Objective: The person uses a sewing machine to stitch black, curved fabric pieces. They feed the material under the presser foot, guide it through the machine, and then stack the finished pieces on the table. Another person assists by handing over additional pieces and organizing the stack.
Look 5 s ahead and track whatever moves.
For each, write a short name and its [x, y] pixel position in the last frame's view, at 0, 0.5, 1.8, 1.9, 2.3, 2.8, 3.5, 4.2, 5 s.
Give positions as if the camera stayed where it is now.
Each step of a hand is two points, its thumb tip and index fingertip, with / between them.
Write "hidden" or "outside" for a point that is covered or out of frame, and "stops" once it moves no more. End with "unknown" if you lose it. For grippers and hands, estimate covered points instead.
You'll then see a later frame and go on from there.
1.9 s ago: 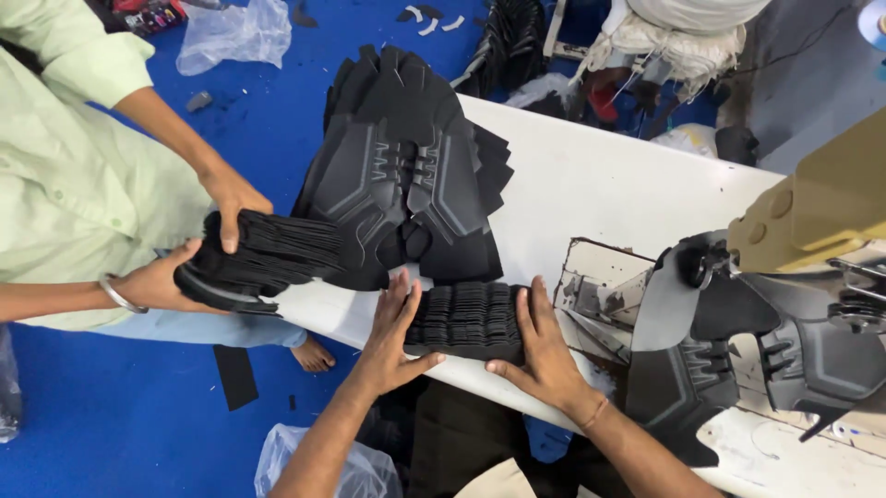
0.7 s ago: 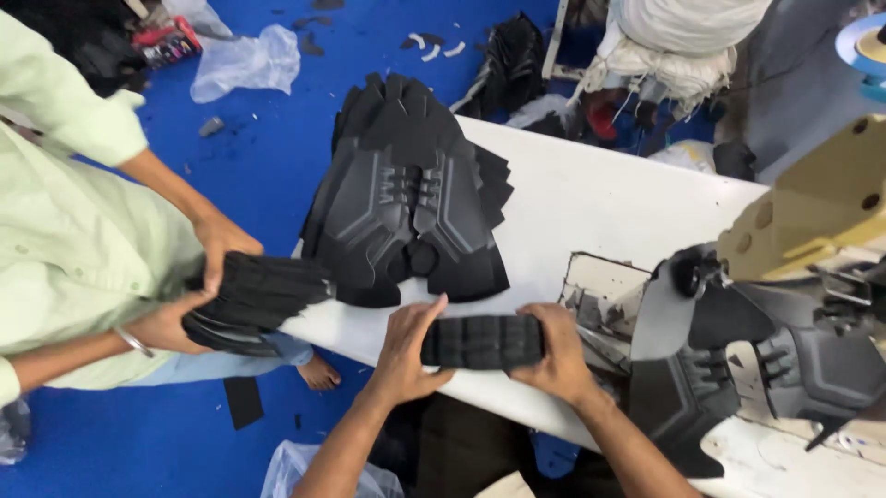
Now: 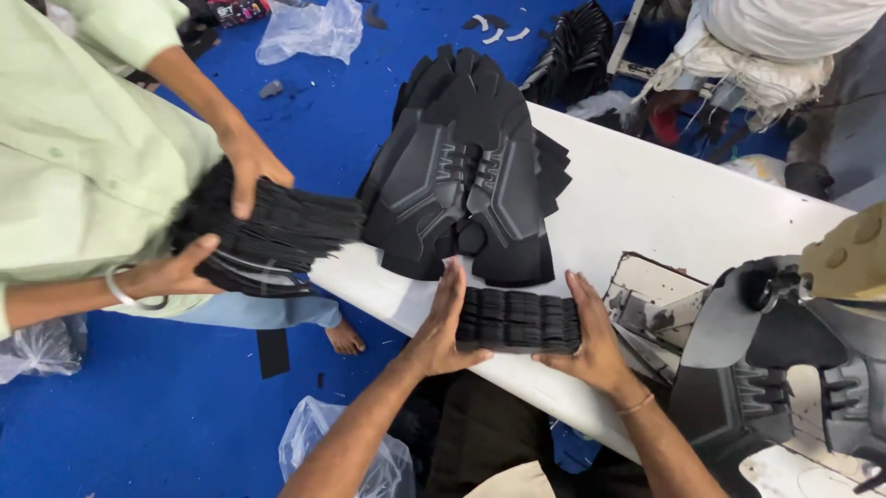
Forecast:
thick stack of curved black fabric pieces: [518, 321] [515, 317] [606, 436] [612, 445] [617, 460] [577, 442] [564, 410] [563, 354] [563, 333]
left hand: [490, 353]/[456, 270] [490, 349]/[450, 260] [559, 488]/[470, 378] [556, 496]/[477, 393] outside/[495, 431] [533, 495]/[525, 459] [514, 454]/[514, 408] [515, 371]/[514, 327] [516, 361]/[502, 312]
right hand: [538, 356]/[572, 275] [539, 360]/[569, 302] [653, 455]/[653, 395] [673, 414]/[674, 368] [692, 434]/[696, 381] [678, 411]/[668, 375] [626, 440]/[651, 376] [601, 405]/[613, 365] [597, 350]/[613, 355]

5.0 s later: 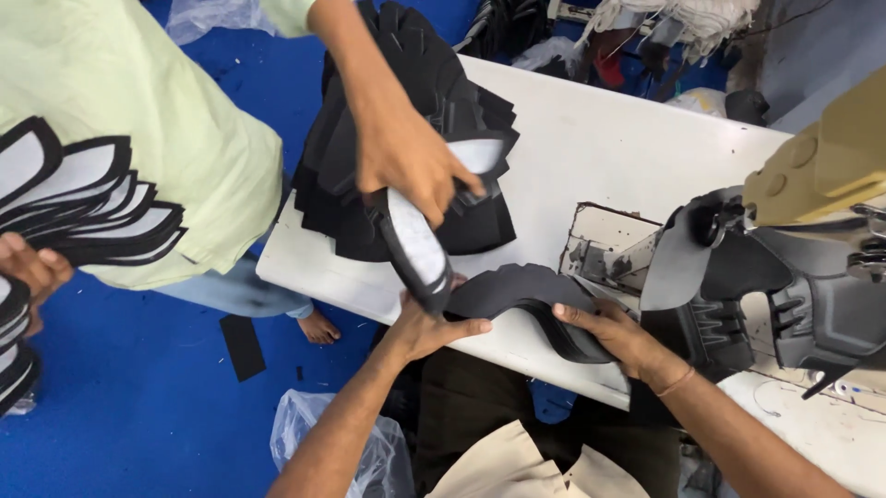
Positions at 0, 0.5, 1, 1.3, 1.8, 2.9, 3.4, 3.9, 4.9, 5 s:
thick stack of curved black fabric pieces: [529, 297] [532, 296] [561, 315] [558, 313] [536, 252] [535, 291] [592, 286] stops
single curved black fabric piece: hidden hidden hidden hidden hidden hidden hidden hidden [528, 279] [540, 334]
single curved dark gray fabric piece: hidden hidden hidden hidden hidden [624, 481] [622, 457] [613, 447] [628, 434] [574, 371]
left hand: [485, 333]/[466, 284] [486, 316]/[467, 281] [508, 320]/[489, 244] [508, 301]/[493, 291] [477, 263]/[476, 240] [490, 314]/[451, 261] [442, 209]/[427, 153] [434, 212]/[410, 190] [519, 276]/[542, 276] [535, 304]/[569, 323]
right hand: [563, 309]/[581, 310] [562, 315]/[562, 301] [597, 311]/[606, 287] [609, 354]/[649, 302] [540, 317]/[561, 290] [694, 481]/[689, 450] [673, 474]/[659, 447] [682, 465]/[653, 441] [693, 434]/[665, 391] [635, 377]/[608, 339]

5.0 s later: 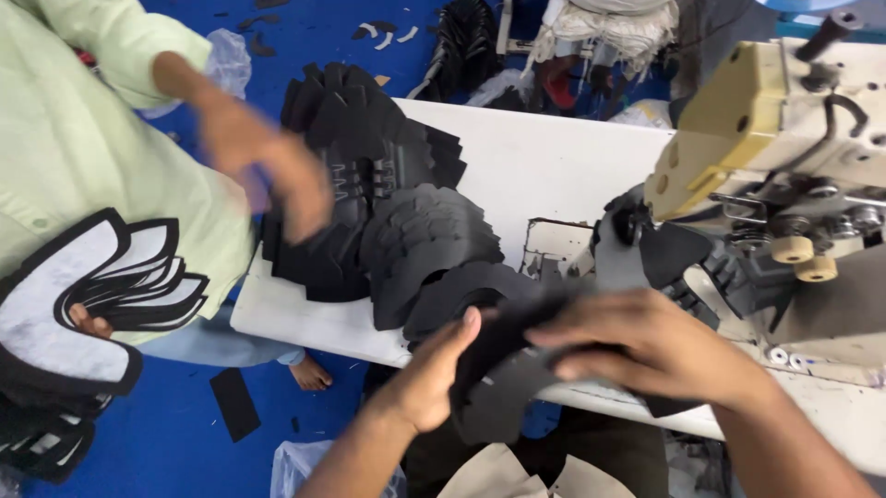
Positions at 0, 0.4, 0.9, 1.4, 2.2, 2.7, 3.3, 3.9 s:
single curved black fabric piece: [485, 353] [446, 321] [491, 352] [471, 361] [484, 373] [476, 376] [483, 362] [382, 344]
single curved dark gray fabric piece: [515, 385] [500, 385] [532, 381] [504, 376] [518, 386] [520, 391] [528, 421] [531, 351]
left hand: [475, 325]/[514, 338] [444, 335]/[466, 320] [476, 330]/[471, 305] [448, 338]/[435, 321] [462, 344]/[448, 333] [482, 349]/[452, 317] [515, 381]/[478, 323] [398, 347]/[363, 272]
right hand: [571, 383]/[542, 350] [569, 368]/[568, 330] [613, 388]/[609, 352] [602, 374]/[600, 342] [613, 374]/[610, 350] [601, 388]/[604, 366] [570, 421]/[559, 416] [598, 421]/[596, 413]

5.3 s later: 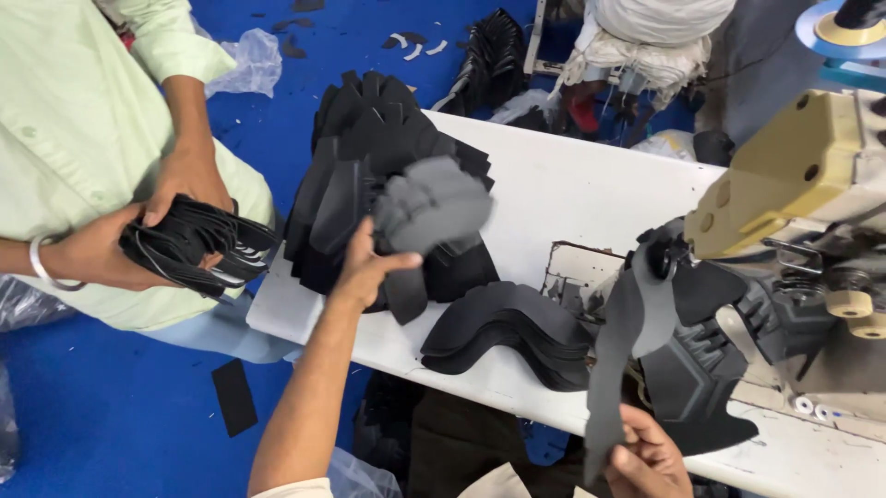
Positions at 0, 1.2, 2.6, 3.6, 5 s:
smaller stack of curved black fabric pieces: [426, 214] [489, 467] [570, 183] [556, 217] [555, 281]
left hand: [421, 269]/[405, 219] outside/[484, 442] [544, 201]/[553, 152] [521, 232]/[538, 197] [514, 359]/[498, 312]
right hand: [621, 448]/[614, 417] outside/[511, 412] [594, 209]/[631, 187] [566, 234]/[601, 205] [531, 344]/[537, 306]

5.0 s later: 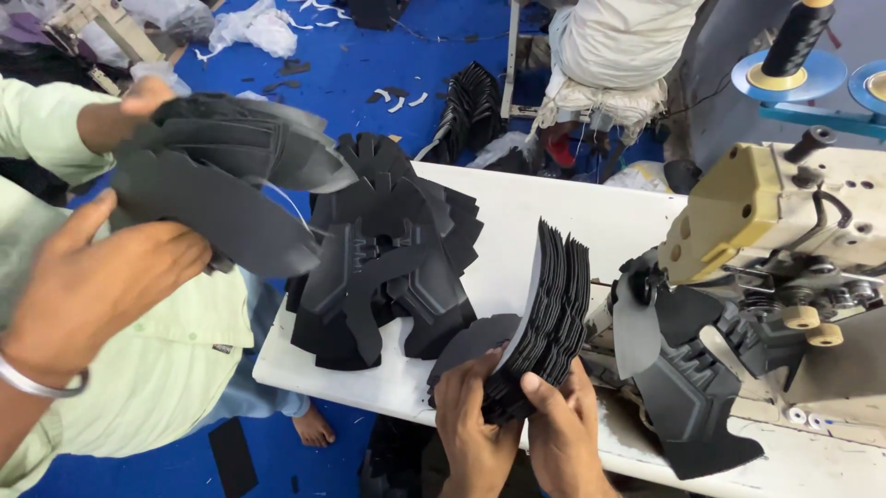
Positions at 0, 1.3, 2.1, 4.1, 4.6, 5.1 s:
smaller stack of curved black fabric pieces: [547, 318] [516, 338] [500, 337] hidden hidden [536, 418]
left hand: [516, 397]/[496, 352] [481, 386]/[474, 353] [470, 386]/[449, 349] unknown
right hand: [530, 381]/[532, 343] [538, 387]/[542, 351] [503, 396]/[530, 352] unknown

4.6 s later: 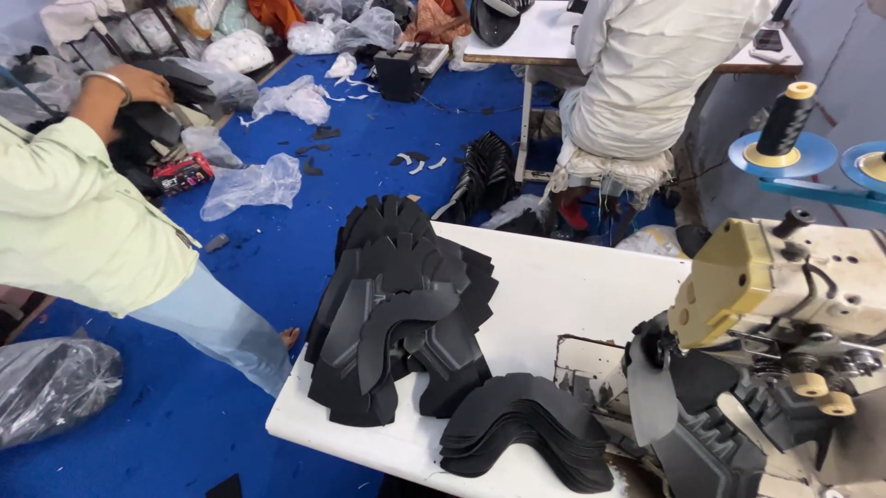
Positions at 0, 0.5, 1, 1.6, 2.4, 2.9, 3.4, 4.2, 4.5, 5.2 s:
smaller stack of curved black fabric pieces: hidden [540, 465] [546, 285] [542, 294] [487, 379] [489, 408] [506, 403] stops
single curved black fabric piece: [388, 314] [388, 314] [388, 314] [388, 314] [388, 314] [388, 314] [394, 313] [395, 330] [427, 341] [478, 357]

